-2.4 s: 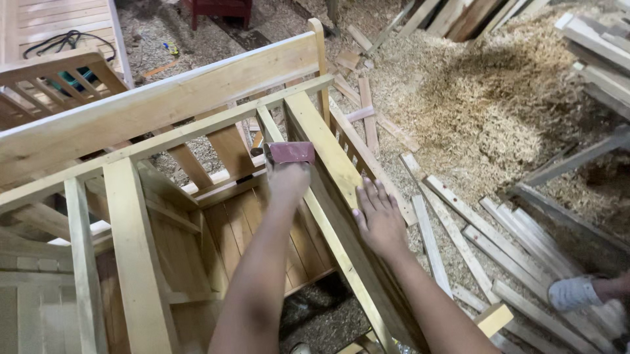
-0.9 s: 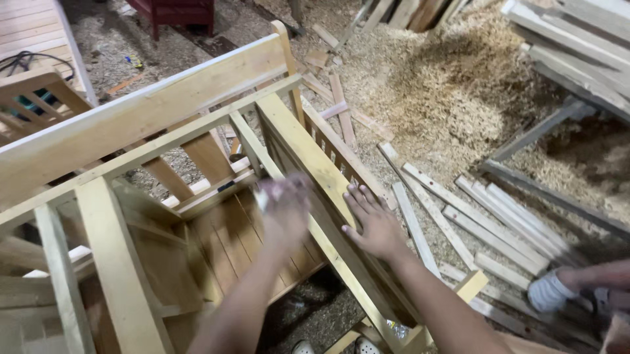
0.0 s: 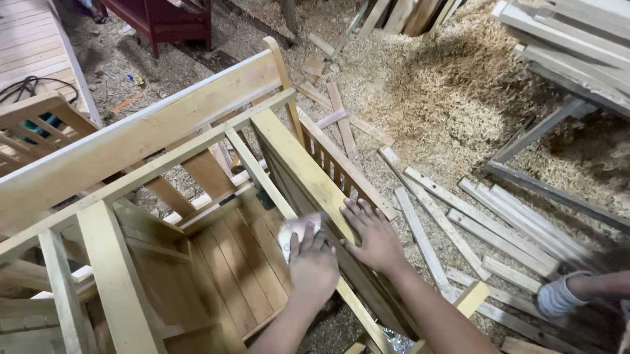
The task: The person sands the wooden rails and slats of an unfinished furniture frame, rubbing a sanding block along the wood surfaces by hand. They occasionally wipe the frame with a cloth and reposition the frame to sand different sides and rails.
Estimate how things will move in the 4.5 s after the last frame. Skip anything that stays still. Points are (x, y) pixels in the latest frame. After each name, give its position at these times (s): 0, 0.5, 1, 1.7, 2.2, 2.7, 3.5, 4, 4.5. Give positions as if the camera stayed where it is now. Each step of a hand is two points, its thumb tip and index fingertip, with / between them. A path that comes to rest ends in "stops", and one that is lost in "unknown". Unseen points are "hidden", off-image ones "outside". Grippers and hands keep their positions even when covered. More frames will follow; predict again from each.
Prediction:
sandpaper sheet, maroon with white printed backing: (300, 232) (303, 251) (302, 242) (283, 232) (269, 219) (269, 215) (235, 165) (252, 179) (315, 259)
left hand: (323, 241)/(319, 234) (329, 255)/(323, 237) (306, 243)/(310, 229) (310, 222)/(296, 211) (296, 211)/(283, 203) (295, 210)/(282, 198) (265, 162)/(260, 161) (274, 176)/(268, 177) (341, 274)/(336, 261)

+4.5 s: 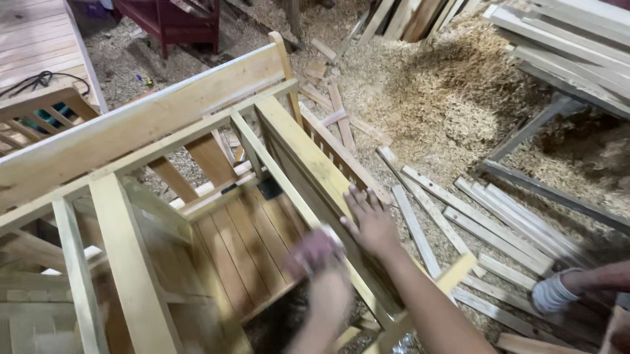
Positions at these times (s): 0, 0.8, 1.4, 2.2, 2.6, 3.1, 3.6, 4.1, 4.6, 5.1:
sandpaper sheet, maroon with white printed backing: (313, 250) (300, 243) (274, 195) (282, 203) (278, 201) (276, 195) (284, 208) (300, 236) (316, 260) (271, 199)
left hand: (338, 264)/(333, 253) (326, 229)/(319, 221) (299, 193)/(292, 189) (301, 211)/(302, 207) (295, 206)/(298, 204) (296, 201)/(293, 195) (309, 210)/(311, 213) (329, 238)/(322, 232) (337, 252)/(324, 242) (315, 198)/(294, 185)
right hand: (342, 222)/(348, 192) (371, 265)/(374, 225) (362, 258)/(365, 219) (365, 258)/(368, 221) (365, 259)/(366, 222) (364, 258)/(366, 221) (365, 256)/(367, 219) (363, 255)/(364, 218) (361, 252)/(363, 215) (364, 240)/(363, 211)

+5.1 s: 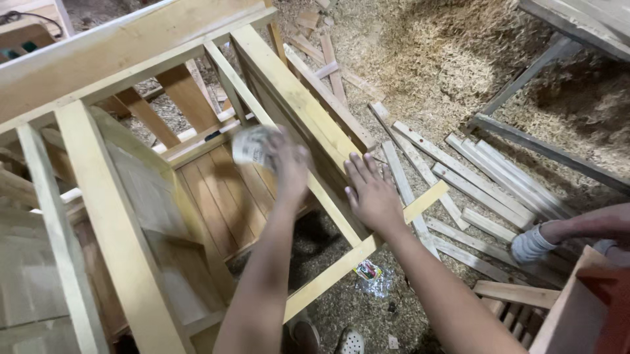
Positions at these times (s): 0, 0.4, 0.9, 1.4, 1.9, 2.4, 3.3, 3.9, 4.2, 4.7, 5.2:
sandpaper sheet, maroon with white printed backing: (256, 147) (289, 166) (287, 157) (312, 157) (336, 197) (345, 188) (340, 191) (314, 191) (294, 157) (277, 149) (292, 169)
left hand: (301, 146)/(280, 134) (343, 178)/(330, 152) (340, 168)/(324, 146) (349, 182)/(336, 155) (335, 225)/(345, 218) (331, 213)/(340, 205) (329, 215)/(331, 204) (334, 209)/(333, 197) (323, 192)/(316, 189) (310, 171)/(312, 169) (315, 190)/(319, 180)
right hand: (349, 189)/(350, 161) (367, 185)/(362, 166) (388, 191)/(386, 173) (389, 191)/(387, 173) (386, 192)/(386, 176) (389, 192)/(388, 178) (384, 190)/(383, 178) stops

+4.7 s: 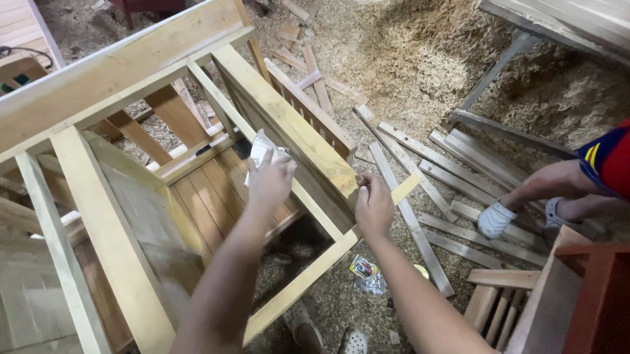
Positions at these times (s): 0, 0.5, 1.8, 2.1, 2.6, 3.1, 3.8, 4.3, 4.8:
sandpaper sheet, maroon with white printed backing: (266, 158) (281, 176) (254, 202) (303, 209) (290, 196) (302, 212) (290, 185) (268, 170) (288, 176)
left hand: (299, 177)/(301, 175) (304, 194)/(308, 184) (304, 184)/(307, 201) (337, 210)/(337, 213) (310, 193)/(302, 191) (335, 205)/(336, 212) (307, 185)/(309, 192) (288, 160)/(283, 170) (320, 198)/(316, 202)
right hand: (365, 188)/(364, 177) (368, 187)/(368, 178) (365, 183)/(366, 177) (361, 186)/(365, 182) (354, 189)/(363, 184) (350, 188)/(361, 181) (344, 190)/(360, 179) (345, 199)/(362, 186) (350, 199)/(365, 184)

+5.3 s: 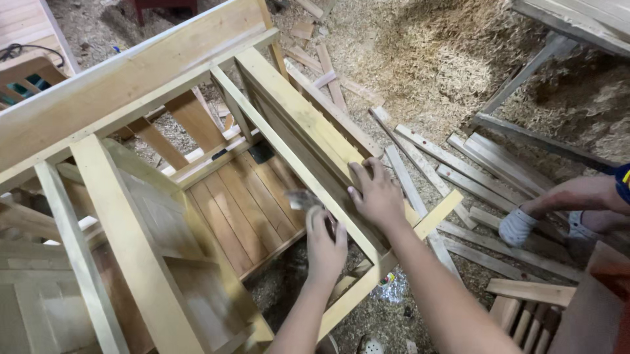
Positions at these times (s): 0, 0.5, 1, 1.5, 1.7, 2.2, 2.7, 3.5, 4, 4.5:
sandpaper sheet, maroon with white printed backing: (305, 201) (301, 213) (304, 210) (257, 182) (304, 246) (308, 254) (314, 240) (296, 211) (252, 160) (342, 237)
left hand: (341, 226)/(331, 218) (354, 195)/(332, 189) (348, 236)/(352, 205) (300, 171)/(298, 164) (334, 219)/(326, 204) (344, 230)/(338, 214) (353, 230)/(350, 222) (313, 187)/(320, 182) (278, 150)/(268, 138) (379, 217)/(365, 200)
right hand: (351, 190)/(354, 164) (357, 196)/(353, 166) (354, 201)/(354, 169) (351, 195)/(357, 169) (350, 195)/(355, 171) (350, 188)/(354, 168) (350, 191)/(355, 172) (360, 202)/(368, 180) (359, 203)/(367, 183) (394, 198)/(393, 189)

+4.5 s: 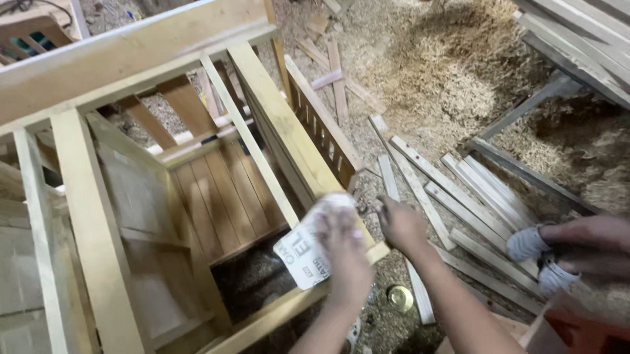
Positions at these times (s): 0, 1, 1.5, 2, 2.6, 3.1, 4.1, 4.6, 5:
sandpaper sheet, maroon with white printed backing: (314, 242) (285, 167) (282, 163) (309, 198) (312, 211) (313, 213) (302, 207) (291, 184) (303, 205)
left hand: (353, 228)/(343, 208) (317, 153)/(307, 135) (312, 149)/(305, 137) (322, 185)/(308, 171) (341, 186)/(327, 169) (357, 222)/(356, 213) (351, 213)/(340, 211) (343, 197)/(331, 198) (356, 205)/(344, 201)
right hand: (375, 209)/(376, 200) (365, 210)/(370, 213) (365, 212)/(369, 214) (368, 210)/(370, 209) (368, 206)/(371, 209) (370, 203)/(369, 201) stops

